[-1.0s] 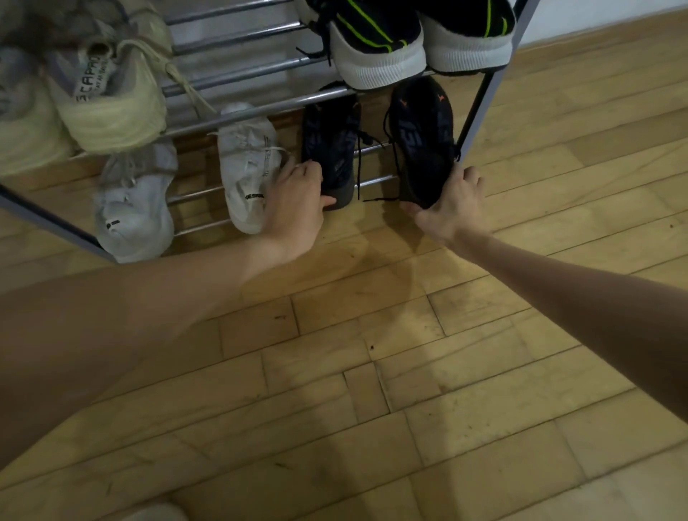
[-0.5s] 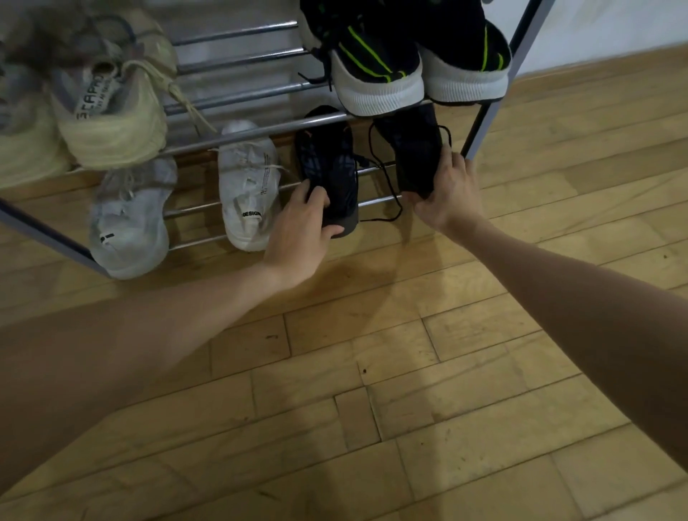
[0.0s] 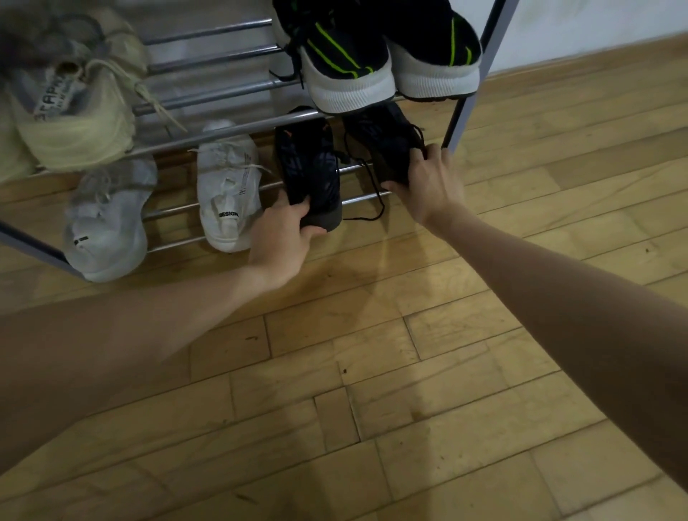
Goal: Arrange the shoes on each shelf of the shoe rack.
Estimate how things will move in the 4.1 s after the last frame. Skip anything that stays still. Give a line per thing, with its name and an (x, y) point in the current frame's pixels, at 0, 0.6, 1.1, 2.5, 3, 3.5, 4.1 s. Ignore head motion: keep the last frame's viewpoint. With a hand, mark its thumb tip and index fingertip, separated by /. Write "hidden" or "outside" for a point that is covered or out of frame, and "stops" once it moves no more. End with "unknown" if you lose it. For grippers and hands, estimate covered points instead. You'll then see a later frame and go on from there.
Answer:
black sneaker: (308, 170) (343, 161) (338, 157) (331, 152) stops
white sneaker: (228, 187) (228, 187) (228, 187) (228, 187) (224, 179) (177, 188) (168, 194)
left hand: (324, 225)/(315, 196) (362, 207)/(356, 185) (366, 213)/(351, 185) (161, 254)/(150, 223) (117, 267)/(101, 227) (103, 253)/(87, 218) (89, 265)/(70, 220)
right hand: (388, 181)/(415, 159) (407, 191)/(420, 166) (421, 210)/(417, 152) (230, 235)/(249, 185) (212, 238)/(220, 210) (153, 225)/(168, 201) (162, 254)/(152, 208)

